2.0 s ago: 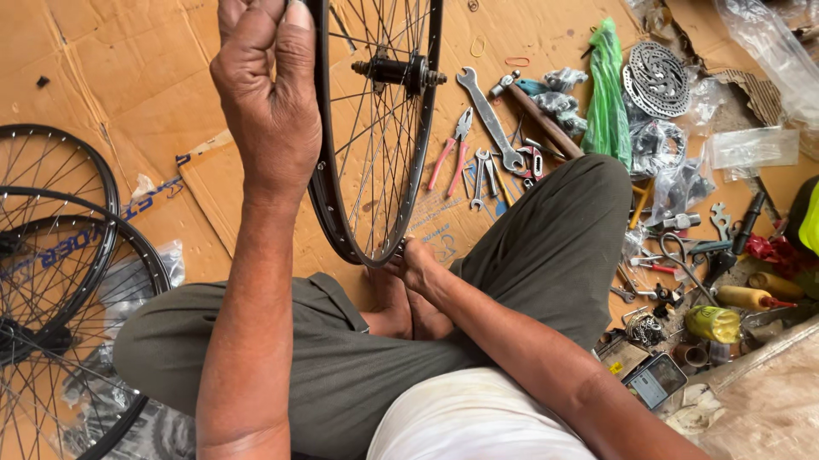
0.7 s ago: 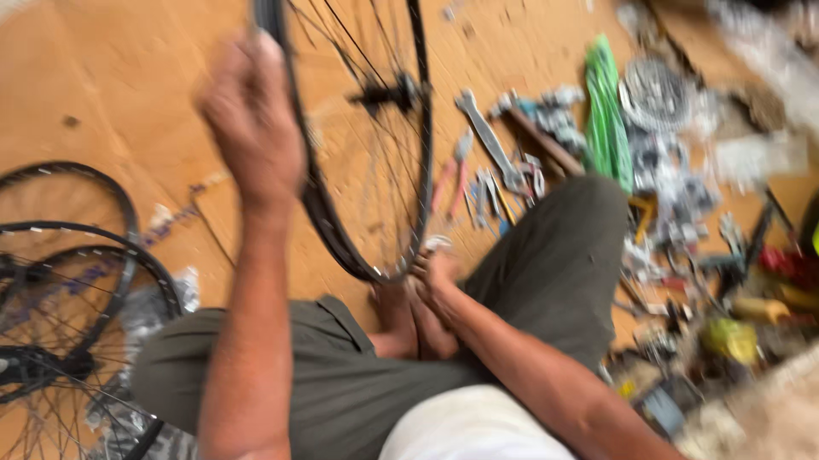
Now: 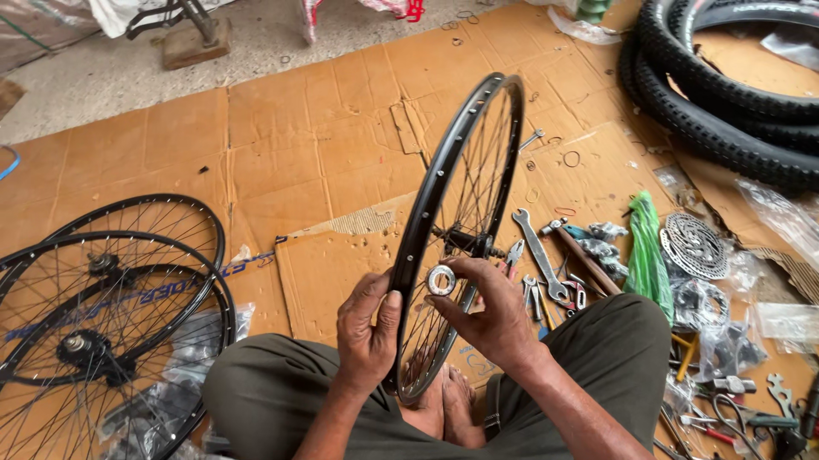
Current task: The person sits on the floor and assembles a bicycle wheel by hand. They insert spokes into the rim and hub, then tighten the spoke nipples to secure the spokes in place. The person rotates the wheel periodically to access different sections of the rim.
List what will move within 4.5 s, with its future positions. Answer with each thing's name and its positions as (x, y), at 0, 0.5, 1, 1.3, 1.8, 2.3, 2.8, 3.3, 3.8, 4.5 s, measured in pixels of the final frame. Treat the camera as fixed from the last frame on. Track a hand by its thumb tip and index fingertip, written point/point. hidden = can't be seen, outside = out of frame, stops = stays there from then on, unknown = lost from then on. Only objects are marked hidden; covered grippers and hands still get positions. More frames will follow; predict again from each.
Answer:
black spoked bicycle wheel: (463, 240) (454, 238) (450, 241) (455, 244) (443, 243) (445, 242) (450, 239) (432, 240) (438, 248) (443, 252)
left hand: (395, 292)/(402, 272) (396, 295)/(403, 272) (423, 293)/(420, 254) (429, 296)/(425, 259) (431, 296)/(427, 256) (437, 295)/(433, 255) (434, 292)/(423, 257) (411, 281)/(403, 247) (412, 293)/(407, 258) (419, 306)/(408, 274)
right hand: (434, 302)/(448, 263) (413, 301)/(429, 262) (459, 276)/(460, 255) (476, 277)/(479, 257) (491, 287)/(493, 280) (481, 271)/(487, 251) (480, 269)/(481, 255) (450, 271)/(448, 254) (451, 296)/(450, 284) (461, 290)/(448, 275)

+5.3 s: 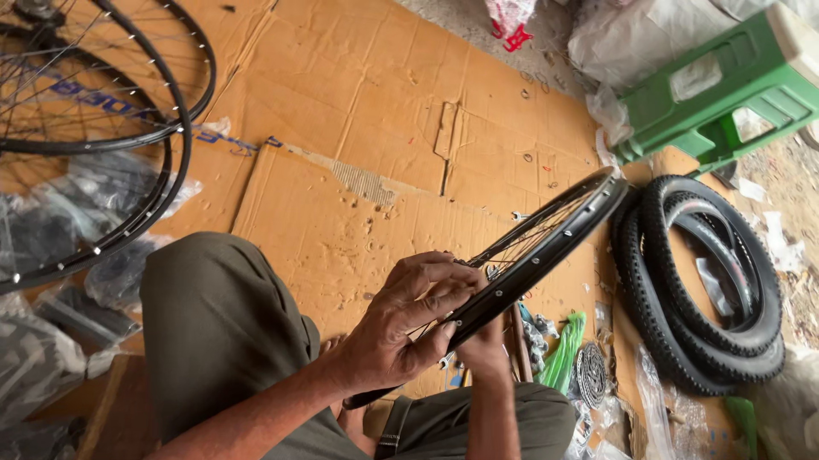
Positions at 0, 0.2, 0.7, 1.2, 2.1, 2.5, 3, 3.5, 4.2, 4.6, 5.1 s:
left hand: (455, 329)/(475, 294) (455, 324)/(474, 291) (455, 327)/(476, 291) (447, 317)/(460, 289) (460, 333)/(477, 296) (465, 335)/(484, 301) (467, 337)/(482, 304) (469, 335)/(482, 299) (460, 325)/(471, 287) (468, 318)/(490, 282) (471, 314)/(490, 279)
right hand: (439, 318)/(449, 288) (457, 336)/(453, 302) (435, 316)/(441, 296) (452, 324)/(476, 302) (451, 328)/(449, 326) (467, 343)/(472, 309) (464, 334)/(475, 313) (480, 349)/(474, 316) (464, 329)/(485, 308) (445, 302)/(453, 286) (459, 317)/(463, 300)

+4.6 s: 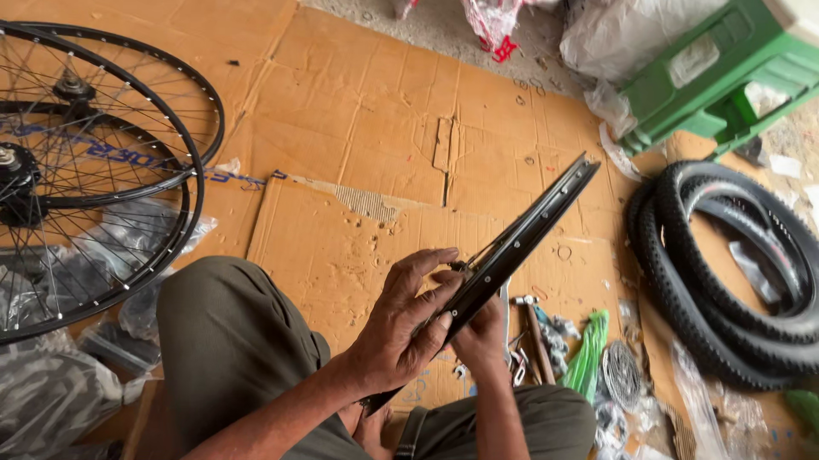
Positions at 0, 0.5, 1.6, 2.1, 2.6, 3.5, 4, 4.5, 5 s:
left hand: (449, 312)/(464, 275) (450, 308)/(464, 272) (449, 305)/(460, 272) (452, 309)/(464, 275) (448, 308)/(454, 283) (451, 319)/(472, 274) (461, 327)/(479, 285) (461, 329)/(479, 283) (468, 332)/(483, 289)
right hand: (443, 305)/(449, 289) (454, 317)/(458, 301) (468, 308)/(473, 288) (463, 302)/(475, 287) (458, 297)/(471, 287) (471, 316)/(479, 313) (471, 332)/(480, 307) (483, 331)/(492, 316) (481, 332)/(492, 312)

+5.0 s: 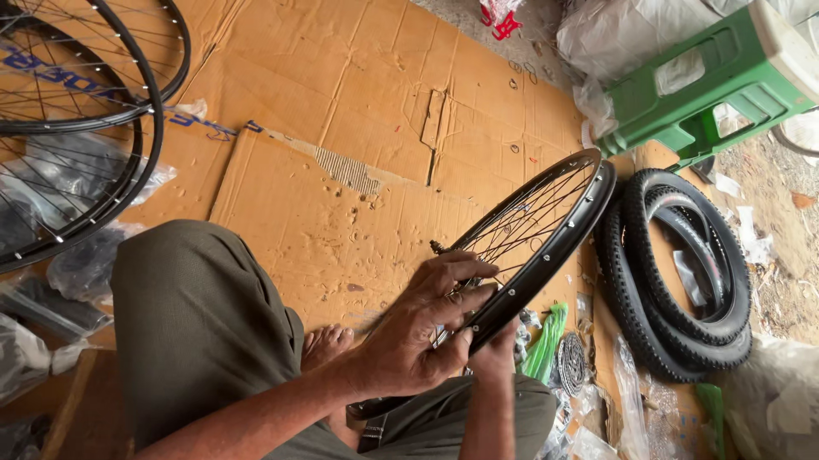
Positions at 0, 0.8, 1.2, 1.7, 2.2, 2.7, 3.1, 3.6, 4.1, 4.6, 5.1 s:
left hand: (471, 334)/(493, 291) (474, 336)/(498, 294) (465, 332)/(482, 285) (456, 310)/(468, 281) (450, 324)/(468, 291) (449, 328)/(468, 293) (448, 327)/(465, 291) (446, 326)/(464, 288) (446, 324)/(464, 287) (423, 332)/(430, 312) (422, 310)/(433, 284)
right hand: (464, 323)/(476, 304) (476, 334)/(474, 320) (470, 342)/(483, 321) (463, 302)/(443, 285) (430, 315)/(433, 285) (423, 312)/(436, 290) (439, 333)/(439, 301) (435, 322)/(439, 289) (420, 318)/(430, 281) (421, 314)/(424, 288) (447, 284)/(455, 268)

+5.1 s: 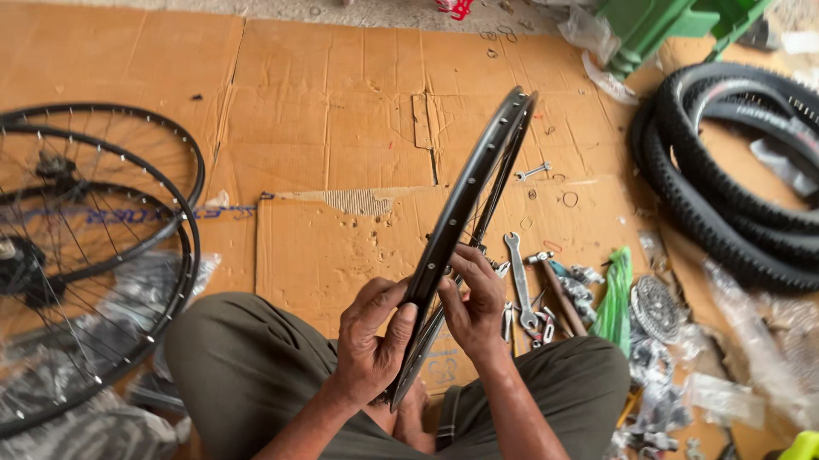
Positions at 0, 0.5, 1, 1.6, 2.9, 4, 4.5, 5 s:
black spoked bicycle wheel: (461, 248) (468, 246) (469, 245) (473, 254) (471, 250) (465, 258) (469, 262) (472, 262)
left hand: (415, 305)/(419, 279) (395, 304)/(400, 280) (389, 306)/(397, 284) (442, 319)/(447, 283) (453, 324)/(453, 283) (441, 301)/(446, 262) (448, 304)/(451, 267) (449, 304)/(451, 270)
right hand: (445, 273)/(446, 256) (412, 304)/(402, 295) (397, 312)/(392, 276) (455, 317)/(460, 300) (478, 332)/(475, 300) (455, 292)/(451, 270) (451, 303)/(453, 282) (478, 293)/(478, 268)

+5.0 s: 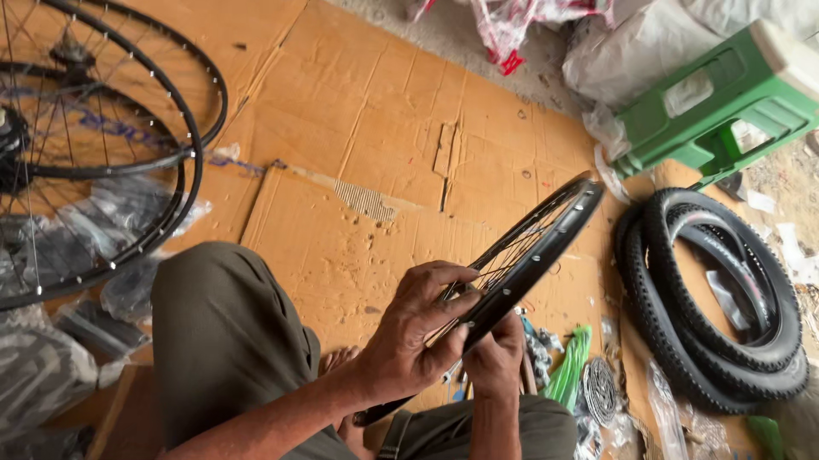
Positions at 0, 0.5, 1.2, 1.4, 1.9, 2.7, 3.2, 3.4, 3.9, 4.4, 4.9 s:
black spoked bicycle wheel: (481, 294) (484, 291) (479, 291) (482, 289) (496, 237) (504, 255) (476, 284) (481, 282) stops
left hand: (462, 326)/(479, 294) (465, 332)/(482, 302) (462, 324)/(471, 297) (451, 333)/(451, 317) (439, 265)/(447, 255) (445, 296)/(449, 282) (456, 330)/(476, 296) (457, 328)/(476, 292) (475, 343)/(489, 306) (473, 341)/(487, 300) (448, 331)/(456, 306)
right hand: (468, 325)/(474, 302) (480, 331)/(483, 317) (447, 324)/(453, 310) (480, 306)/(471, 289) (426, 224)/(430, 219) (428, 262)/(438, 253) (452, 349)/(461, 318) (463, 336)/(476, 318) (474, 361)/(479, 334) (477, 344)/(487, 315) (476, 321)/(499, 312)

